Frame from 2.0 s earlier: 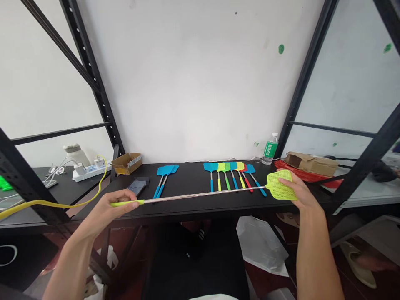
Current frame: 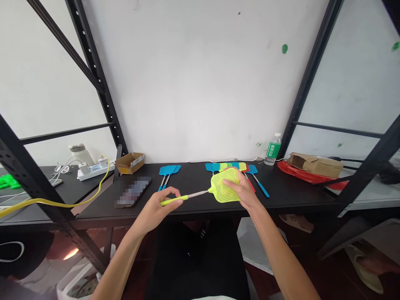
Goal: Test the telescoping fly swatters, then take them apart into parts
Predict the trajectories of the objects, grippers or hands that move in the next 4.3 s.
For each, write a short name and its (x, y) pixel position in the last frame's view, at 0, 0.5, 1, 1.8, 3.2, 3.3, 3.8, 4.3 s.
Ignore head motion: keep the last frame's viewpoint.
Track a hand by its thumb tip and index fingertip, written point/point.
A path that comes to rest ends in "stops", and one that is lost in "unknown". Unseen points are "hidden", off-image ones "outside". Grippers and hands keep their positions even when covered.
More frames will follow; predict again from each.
yellow-green telescoping fly swatter: (202, 193) (204, 192) (195, 172) (207, 174) stops
blue telescoping fly swatter: (168, 178) (168, 178) (168, 178) (168, 178) (212, 183) (216, 181) (211, 191) (211, 195)
left hand: (182, 200)/(178, 203) (184, 201)/(181, 203) (188, 188)/(193, 185) (205, 185)/(203, 180) (190, 198)/(191, 196) (192, 200)/(194, 196) (205, 207)/(203, 211) (204, 202)/(207, 216)
right hand: (225, 180)/(225, 173) (225, 180)/(225, 172) (268, 166)/(266, 161) (278, 164)/(275, 160) (222, 178)/(217, 179) (225, 174)/(220, 176) (213, 183)/(212, 187) (215, 180)/(214, 185)

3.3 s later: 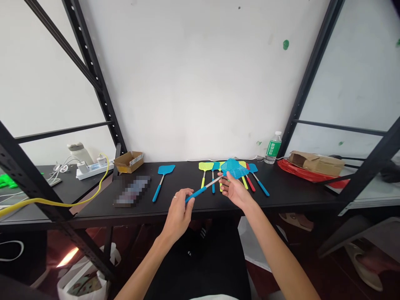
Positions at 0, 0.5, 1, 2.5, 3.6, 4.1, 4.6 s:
blue telescoping fly swatter: (216, 180) (210, 190) (210, 194) (230, 182) (209, 189) (209, 187) (209, 182)
left hand: (192, 199)/(193, 196) (205, 206)/(203, 210) (204, 201)/(206, 215) (196, 204)/(194, 211) (189, 202)/(189, 204) (183, 200)/(183, 203) (155, 196)/(155, 195)
right hand: (225, 173)/(219, 175) (213, 182)/(211, 186) (215, 179)/(213, 184) (263, 161)/(258, 165) (224, 172)/(225, 190) (233, 169)/(235, 185) (263, 164)/(266, 176)

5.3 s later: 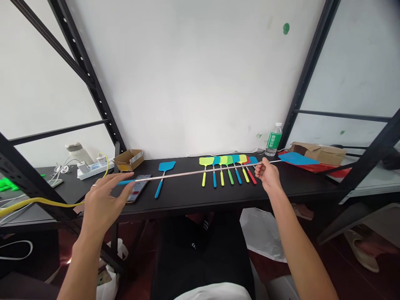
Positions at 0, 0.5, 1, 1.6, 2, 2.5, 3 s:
blue telescoping fly swatter: (209, 171) (207, 162) (188, 173) (188, 171) (188, 171) (181, 173) (183, 184)
left hand: (134, 183)/(134, 176) (138, 174)/(147, 175) (123, 174)/(131, 177) (122, 178)/(124, 178) (120, 179)/(122, 178) (110, 185)/(112, 180) (107, 184)/(105, 186)
right hand: (262, 156)/(261, 167) (269, 153)/(266, 164) (259, 156)/(257, 162) (264, 157)/(260, 157) (277, 155)/(268, 157) (293, 160)/(289, 160) (294, 166)/(296, 166)

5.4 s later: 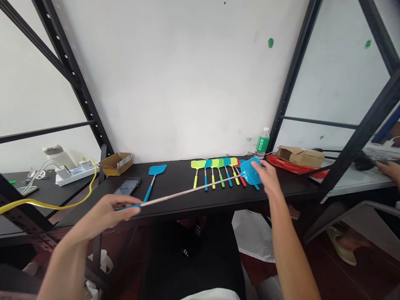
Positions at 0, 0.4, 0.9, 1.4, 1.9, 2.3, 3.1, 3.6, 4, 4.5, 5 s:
blue telescoping fly swatter: (188, 191) (184, 191) (195, 202) (194, 201) (194, 196) (196, 200) (183, 178) (185, 172) (189, 172) stops
blue telescoping fly swatter: (152, 181) (152, 181) (152, 181) (152, 181) (152, 181) (152, 181) (152, 181) (152, 181) (152, 181) (154, 180) (164, 173)
left hand: (137, 209)/(138, 204) (120, 212)/(124, 208) (125, 218)/(128, 217) (125, 217)/(128, 214) (150, 210)/(152, 207) (172, 210)/(173, 208) (172, 193)/(175, 188) (184, 181)/(187, 175) (189, 182)/(190, 177) (153, 194)/(148, 189) (155, 194)/(157, 192)
right hand: (255, 163)/(255, 164) (247, 167)/(245, 168) (260, 182)/(250, 178) (255, 179)/(246, 176) (236, 181)/(227, 176) (218, 189)/(209, 184) (244, 166)/(241, 163) (256, 162)/(250, 160) (257, 162)/(251, 160) (253, 164)/(248, 162) (226, 173)/(222, 172)

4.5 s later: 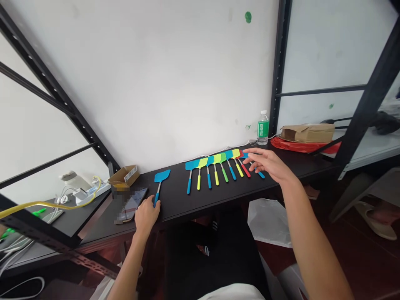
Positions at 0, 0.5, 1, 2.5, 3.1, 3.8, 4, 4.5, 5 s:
blue telescoping fly swatter: (159, 187) (165, 179) (209, 180) (209, 188) (191, 178) (190, 184) (193, 182) (205, 181) (209, 178)
left hand: (158, 201)/(154, 197) (158, 201)/(161, 198) (191, 208)/(197, 197) (194, 210)/(194, 219) (163, 206)/(167, 211) (152, 208)/(155, 203) (153, 206)/(156, 203) (175, 206)/(181, 212) (176, 203)/(180, 203)
right hand: (247, 154)/(243, 153) (222, 169)/(220, 168) (206, 171)/(202, 180) (213, 164)/(214, 175) (233, 150)/(228, 156) (223, 160)/(225, 166) (232, 154)/(228, 158) (207, 168)/(203, 179) (215, 162)/(213, 172)

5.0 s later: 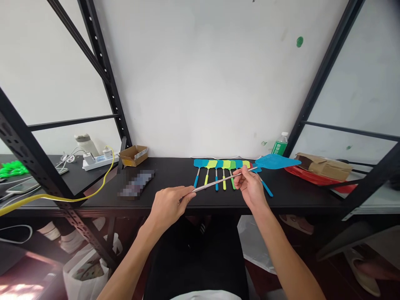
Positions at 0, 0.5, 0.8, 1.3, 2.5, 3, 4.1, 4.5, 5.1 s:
blue telescoping fly swatter: (225, 179) (219, 178) (215, 177) (210, 177) (213, 179) (207, 176) (194, 179) (199, 172) (185, 169)
left hand: (194, 193)/(194, 194) (184, 190)/(184, 188) (171, 186)/(171, 185) (149, 186)/(151, 185) (154, 185)/(153, 186) (148, 183)/(148, 185) (126, 182)/(126, 179) (134, 176)/(132, 168) (127, 170)/(133, 168)
right hand: (242, 166)/(235, 175) (246, 164)/(240, 172) (255, 162)/(249, 170) (267, 162)/(262, 171) (270, 167)/(265, 170) (270, 165)/(264, 168) (287, 179)/(287, 172) (295, 176)/(297, 171) (290, 175)/(291, 169)

